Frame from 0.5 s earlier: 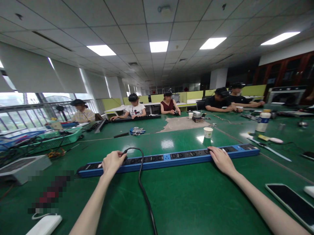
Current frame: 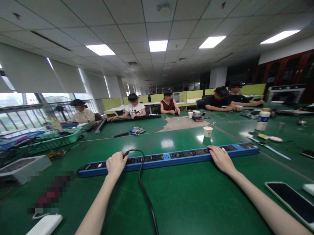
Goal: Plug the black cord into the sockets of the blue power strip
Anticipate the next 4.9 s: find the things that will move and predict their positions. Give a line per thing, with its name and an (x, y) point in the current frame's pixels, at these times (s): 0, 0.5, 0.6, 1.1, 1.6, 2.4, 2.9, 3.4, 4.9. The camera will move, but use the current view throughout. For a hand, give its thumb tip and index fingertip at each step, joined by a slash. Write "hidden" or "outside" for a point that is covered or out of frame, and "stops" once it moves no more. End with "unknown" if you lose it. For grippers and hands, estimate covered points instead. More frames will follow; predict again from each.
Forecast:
black power cord with plug: (139, 176) (143, 172) (145, 172) (148, 173) (148, 177) (148, 179) stops
left hand: (128, 155)/(124, 157) (127, 148)/(126, 146) (129, 149)/(130, 146) (133, 148)/(136, 148) (142, 154)/(142, 151) (146, 157)/(147, 157) (144, 159)/(146, 156) (148, 157)/(147, 157) (170, 156)/(170, 157)

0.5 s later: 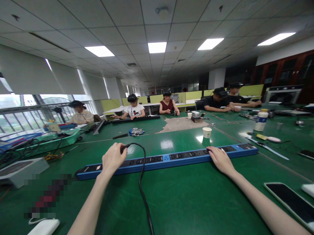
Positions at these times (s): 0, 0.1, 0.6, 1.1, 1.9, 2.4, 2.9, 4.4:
black power cord with plug: (142, 174) (144, 174) (147, 175) (147, 179) (147, 181) stops
left hand: (126, 150)/(125, 148) (128, 151)/(129, 147) (132, 150)/(135, 150) (141, 156)/(141, 152) (145, 159)/(146, 159) (143, 161)/(145, 158) (147, 159)/(146, 159) (169, 157)/(170, 159)

